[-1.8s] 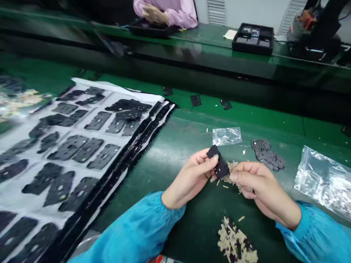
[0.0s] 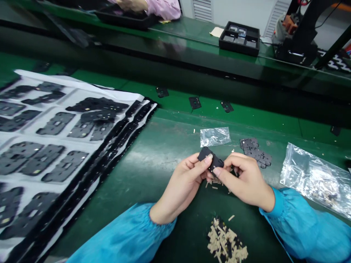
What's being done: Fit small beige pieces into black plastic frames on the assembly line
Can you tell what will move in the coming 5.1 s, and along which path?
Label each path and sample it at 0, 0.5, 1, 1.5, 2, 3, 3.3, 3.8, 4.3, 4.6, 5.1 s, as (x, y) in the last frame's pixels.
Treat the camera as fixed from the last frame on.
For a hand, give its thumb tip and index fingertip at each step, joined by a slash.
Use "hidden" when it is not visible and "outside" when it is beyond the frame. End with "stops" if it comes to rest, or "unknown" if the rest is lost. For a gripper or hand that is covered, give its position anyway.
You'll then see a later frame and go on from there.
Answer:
black plastic frame: (211, 160) (177, 110) stops
small beige-backed strip: hidden hidden hidden (239, 216) (233, 175) (233, 174) (232, 173) (233, 174) (235, 176) (234, 178) (232, 171)
left hand: (216, 157)/(214, 165) (227, 184)/(228, 181) (235, 234)/(233, 236) (235, 222)/(240, 216) (233, 173)/(234, 177) (230, 171)/(232, 179) (228, 170)/(230, 174) (227, 174)/(235, 176) (224, 171)/(223, 179) (231, 184)/(236, 188) (228, 176)/(233, 180)
right hand: (215, 169)/(223, 180) (247, 199)/(246, 196) (243, 224)/(244, 230) (247, 212)/(245, 217) (231, 180)/(231, 185) (237, 175)/(235, 179) (236, 176)/(234, 180) (237, 176)/(233, 179) (238, 176)/(236, 181) (238, 177)/(237, 183) (239, 173)/(237, 172)

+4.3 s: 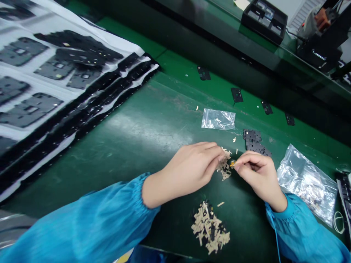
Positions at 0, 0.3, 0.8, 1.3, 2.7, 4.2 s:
black plastic frame: (267, 107) (267, 107) (267, 107) (267, 107) (267, 107) (292, 123)
small beige-backed strip: (233, 165) (232, 167) (232, 160) (229, 169) (229, 166) (271, 195)
left hand: (222, 158)/(219, 166) (229, 172)/(233, 177) (226, 164)/(231, 169) (224, 172)/(225, 179) (228, 165)/(223, 171) (294, 127)/(285, 116)
right hand: (236, 166)/(233, 170) (236, 167)/(234, 173) (238, 163)/(237, 162) (232, 171)/(227, 177) (233, 169)/(230, 171) (274, 196)/(277, 198)

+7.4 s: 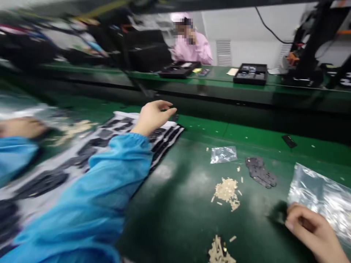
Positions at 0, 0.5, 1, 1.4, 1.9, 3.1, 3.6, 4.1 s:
black plastic frame: (173, 115) (191, 125) stops
black plastic frame: hidden (255, 166) (259, 198) (246, 202) (241, 189) (237, 198) (238, 200) (237, 204)
left hand: (179, 113)/(177, 109) (257, 170)/(251, 160) (246, 196)/(260, 202) (238, 198)/(248, 180) (243, 195)/(244, 178) (237, 200)/(244, 182) (238, 201)/(245, 185) (240, 203)/(247, 188)

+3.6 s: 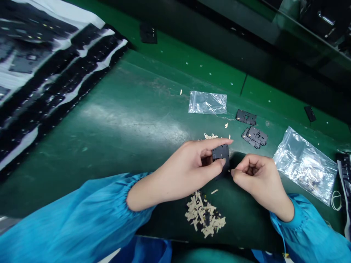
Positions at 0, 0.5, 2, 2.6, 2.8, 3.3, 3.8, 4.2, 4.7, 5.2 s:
black plastic frame: (221, 159) (221, 164) (221, 163) (225, 158) (224, 161) (224, 162) (224, 164) stops
left hand: (223, 161)/(231, 143) (225, 164)/(234, 147) (227, 162)/(233, 145) (230, 158)/(219, 144) (233, 166)/(233, 164) (232, 165)/(233, 176) (232, 167)/(233, 178) (232, 169)/(235, 174) (231, 167)/(232, 174) (232, 167)/(233, 177)
right hand: (233, 174)/(237, 178) (232, 178)/(233, 179) (231, 177)/(234, 178) (236, 169)/(237, 167) (238, 167)/(238, 167) (242, 160)/(244, 157) (242, 159)/(243, 158) (244, 158)/(244, 164) (242, 159)/(245, 157) (241, 161)/(241, 162)

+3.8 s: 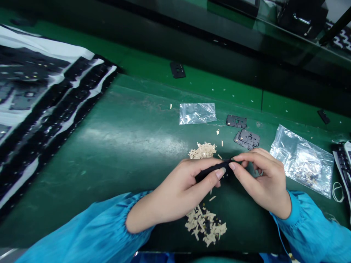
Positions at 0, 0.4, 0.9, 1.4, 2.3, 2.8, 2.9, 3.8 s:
black plastic frame: (216, 170) (216, 172) (216, 170) (216, 170) (219, 179) (226, 170) (226, 168) (218, 168)
left hand: (223, 172)/(226, 183) (224, 174)/(229, 178) (223, 172)/(226, 179) (225, 172)/(226, 181) (228, 180)/(229, 187) (220, 172)/(231, 169) (220, 172)/(232, 168) (225, 171)/(229, 168)
right hand: (233, 163)/(233, 162) (235, 162)/(235, 167) (234, 163)/(236, 160) (232, 165)/(233, 166) (230, 175)/(237, 179) (238, 166)/(242, 169) (237, 169)/(240, 171) (228, 177)/(239, 179)

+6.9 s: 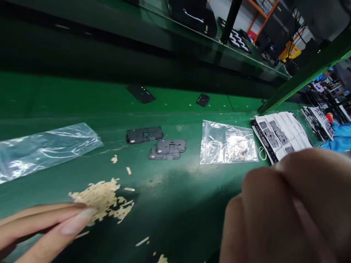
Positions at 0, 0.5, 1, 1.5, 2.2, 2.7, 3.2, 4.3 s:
small beige-backed strip: hidden hidden (147, 184) (112, 212) (116, 210) (116, 213) (124, 212) (115, 210)

